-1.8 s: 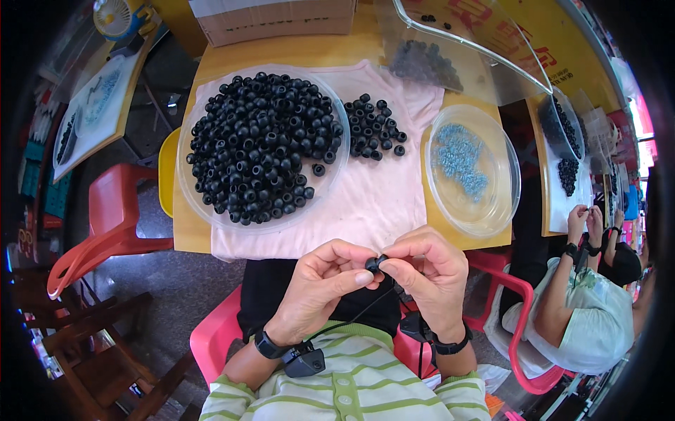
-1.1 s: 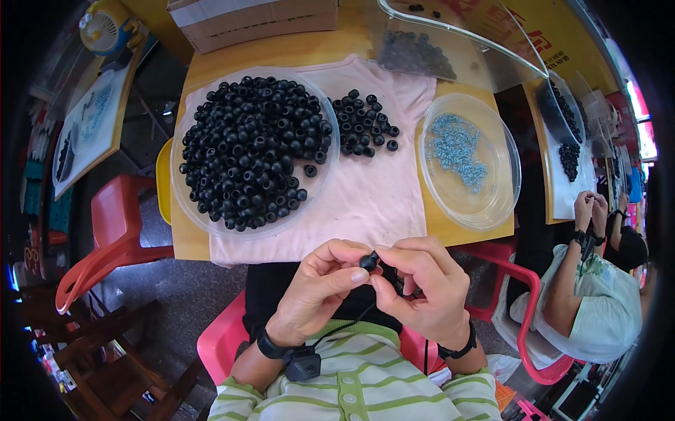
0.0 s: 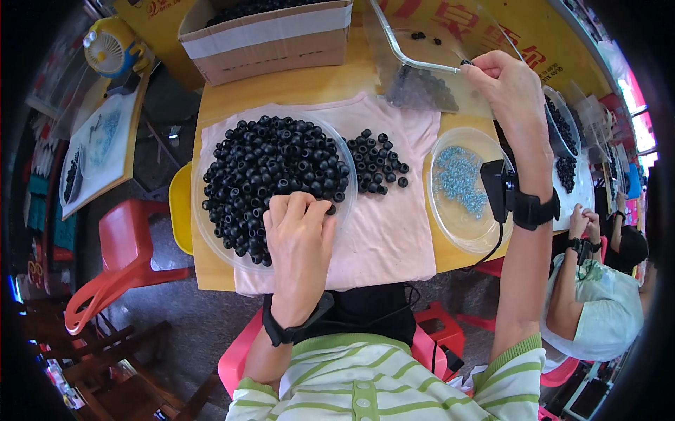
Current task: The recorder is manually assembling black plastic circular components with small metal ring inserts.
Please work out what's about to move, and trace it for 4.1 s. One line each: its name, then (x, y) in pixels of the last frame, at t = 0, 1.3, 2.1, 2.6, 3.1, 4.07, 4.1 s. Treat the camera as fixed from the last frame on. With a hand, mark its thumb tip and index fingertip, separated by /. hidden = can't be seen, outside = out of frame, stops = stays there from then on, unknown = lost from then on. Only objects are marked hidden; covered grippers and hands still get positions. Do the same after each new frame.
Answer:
black plastic bead shell: hidden (371, 262) (368, 256) (367, 257) (358, 281) (367, 286) (368, 285)
left hand: (329, 222)/(328, 207) (365, 269)/(368, 252) (362, 264)/(364, 247) (365, 265)/(367, 247) (355, 287)/(353, 273) (362, 290)/(371, 278) (363, 290)/(372, 277)
right hand: (466, 65)/(481, 66) (386, 266)/(389, 260) (377, 262)/(383, 247) (387, 243)/(390, 232) (384, 231)/(387, 223) (457, 259)/(464, 247) (457, 257)/(463, 246)

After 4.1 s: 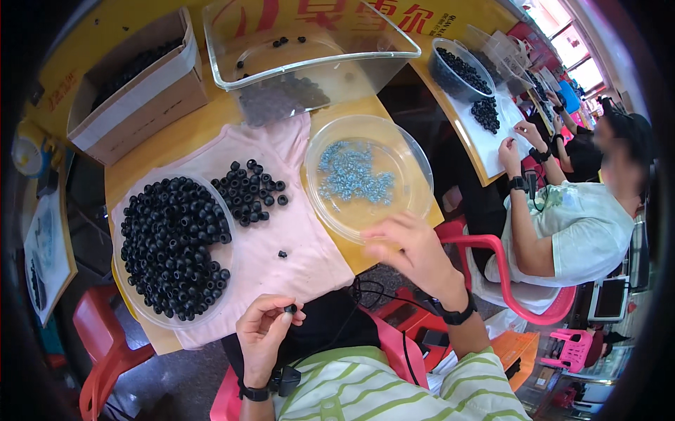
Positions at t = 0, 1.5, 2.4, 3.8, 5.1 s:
black plastic bead shell: (290, 308) (308, 301) (276, 302) (301, 302) (299, 140)
small black plastic plunger: (282, 254) (282, 254) hidden (298, 298) hidden
small metal spring insert: hidden (310, 297) (276, 302) hidden hidden
left hand: (288, 314)/(290, 300) (304, 312)/(305, 292) (271, 309)/(272, 295) (292, 312)/(296, 298) (226, 296)/(218, 277)
right hand: (371, 252)/(375, 239) (315, 299)/(310, 289) (306, 263)/(287, 250) (309, 299)/(300, 290) (308, 160)/(302, 125)

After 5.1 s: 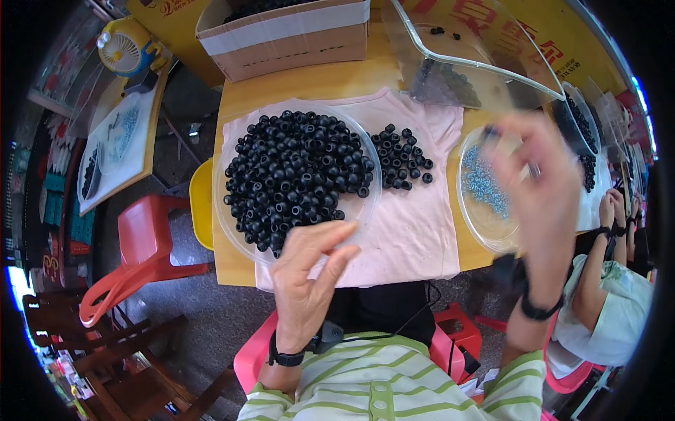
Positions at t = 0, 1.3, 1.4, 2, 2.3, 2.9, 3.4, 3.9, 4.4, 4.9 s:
black plastic bead shell: hidden (409, 269) (421, 267) (432, 271) (429, 271) (391, 260) (393, 263) (395, 265) (396, 268) (397, 273)
small metal spring insert: hidden hidden hidden hidden hidden (411, 243) (413, 238) (429, 244) (424, 258) (418, 274)
left hand: (350, 250)/(352, 227) (410, 276)/(409, 255) (423, 275)/(422, 257) (431, 281)/(435, 263) (429, 278)/(431, 263) (396, 260)/(403, 251) (402, 253)/(406, 237) (402, 254)/(408, 230) (390, 274)/(396, 254) (393, 279)/(396, 257)
right hand: (492, 155)/(498, 124) (509, 242)/(511, 235) (520, 235)/(524, 229) (497, 227)/(505, 218) (485, 221)/(492, 216) (422, 248)/(425, 234) (420, 247)/(425, 236) (431, 252)/(437, 244) (426, 260)/(427, 250) (424, 279)/(433, 269)

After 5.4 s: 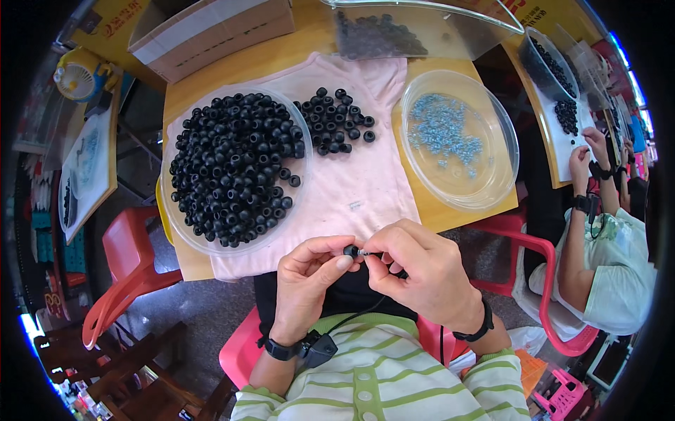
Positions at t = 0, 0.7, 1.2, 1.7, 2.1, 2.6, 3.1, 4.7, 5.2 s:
black plastic bead shell: (350, 252) (351, 257) (313, 269) (299, 273) (306, 275) (308, 278) (313, 280) hidden hidden
small metal spring insert: (363, 253) (356, 257) (314, 269) (300, 274) (307, 276) (309, 279) (314, 280) hidden hidden
left hand: (345, 262)/(348, 238) (344, 265)/(346, 245) (301, 275)/(305, 259) (288, 279)/(291, 267) (295, 281)/(298, 266) (298, 286)/(303, 268) (303, 285)/(306, 270) (354, 236)/(354, 226) (354, 232)/(355, 220)
right hand: (375, 257)/(376, 249) (368, 264)/(361, 249) (321, 206)/(316, 196) (301, 189)/(288, 177) (286, 194)/(285, 190) (286, 201)/(284, 190) (378, 208)/(380, 200) (375, 230)/(372, 218) (379, 227)/(383, 220)

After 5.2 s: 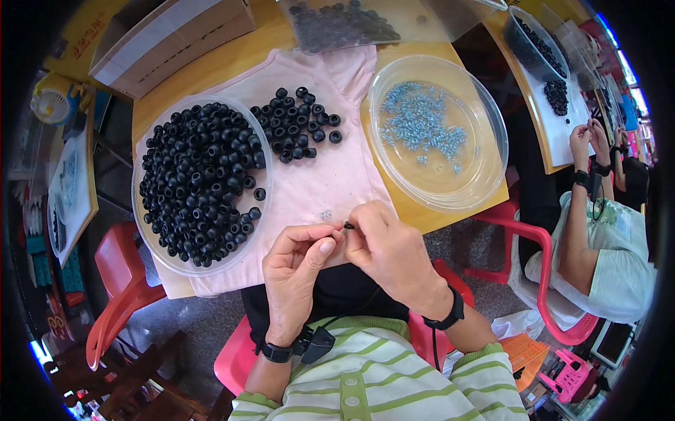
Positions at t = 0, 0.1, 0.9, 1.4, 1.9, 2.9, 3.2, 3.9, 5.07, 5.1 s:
black plastic bead shell: hidden hidden (317, 253) (340, 276) (340, 276) (338, 281) (340, 277) (440, 11) hidden hidden
small black plastic plunger: (349, 225) (355, 221) (356, 221) (345, 272) (345, 271) hidden hidden hidden hidden hidden
black plastic bead shell: hidden hidden (328, 236) (328, 236) (328, 236) (328, 236) (328, 236) (328, 236) (335, 258) (331, 261)
left hand: (327, 242)/(327, 229) (328, 242)/(329, 229) (306, 260)/(311, 234) (332, 286)/(332, 264) (329, 283)/(333, 270) (335, 293)/(328, 283) (332, 287)/(330, 274) (310, 261)/(310, 248) (332, 267)/(327, 247) (330, 269)/(324, 247)
right hand: (355, 232)/(358, 226) (361, 229)/(367, 223) (357, 231)/(362, 222) (354, 275)/(348, 260) (355, 277)/(347, 261) (350, 281)/(348, 267) (353, 287)/(343, 265) (439, 27)/(454, 10) (425, 170)/(429, 160) (423, 172)/(428, 161)

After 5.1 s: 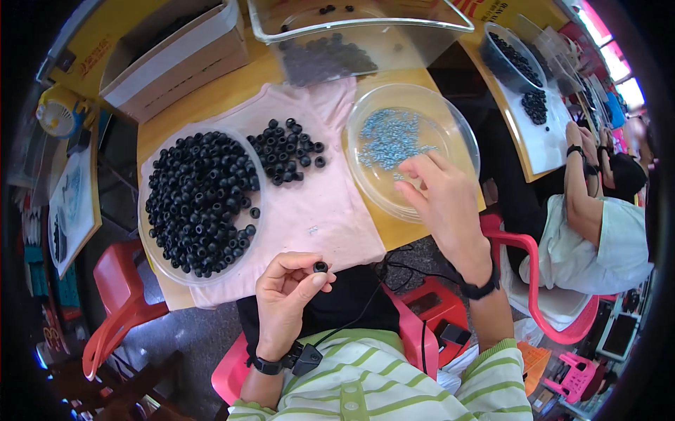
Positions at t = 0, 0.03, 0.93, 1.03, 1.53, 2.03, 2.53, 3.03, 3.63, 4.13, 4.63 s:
small metal spring insert: (312, 229) (312, 229) (312, 283) (311, 285) (298, 293) (284, 302) (272, 309) (260, 318) (270, 309) (286, 295) (304, 279)
black plastic bead shell: (321, 267) (317, 270) (297, 285) (301, 288) (294, 299) (279, 291) (257, 310) (245, 319) (258, 310) (278, 297) (296, 283)
small black plastic plunger: hidden hidden hidden hidden hidden hidden hidden hidden (315, 226) (312, 243) (307, 267)
left hand: (320, 277)/(314, 259) (317, 278)/(312, 259) (305, 293)/(299, 273) (309, 295)/(303, 275) (304, 305)/(306, 289) (293, 298)/(294, 280) (268, 318)/(270, 301) (260, 324)/(259, 309) (267, 313)/(269, 299) (278, 299)/(282, 286) (296, 289)/(300, 273)
right hand: (400, 187)/(404, 178) (398, 189)/(402, 179) (323, 287)/(318, 274) (324, 291)/(317, 280) (317, 309)/(312, 293) (298, 299)/(298, 288) (259, 274)/(262, 266) (233, 252)/(227, 246) (326, 231)/(323, 221) (331, 244)/(322, 233) (315, 265)/(308, 256)

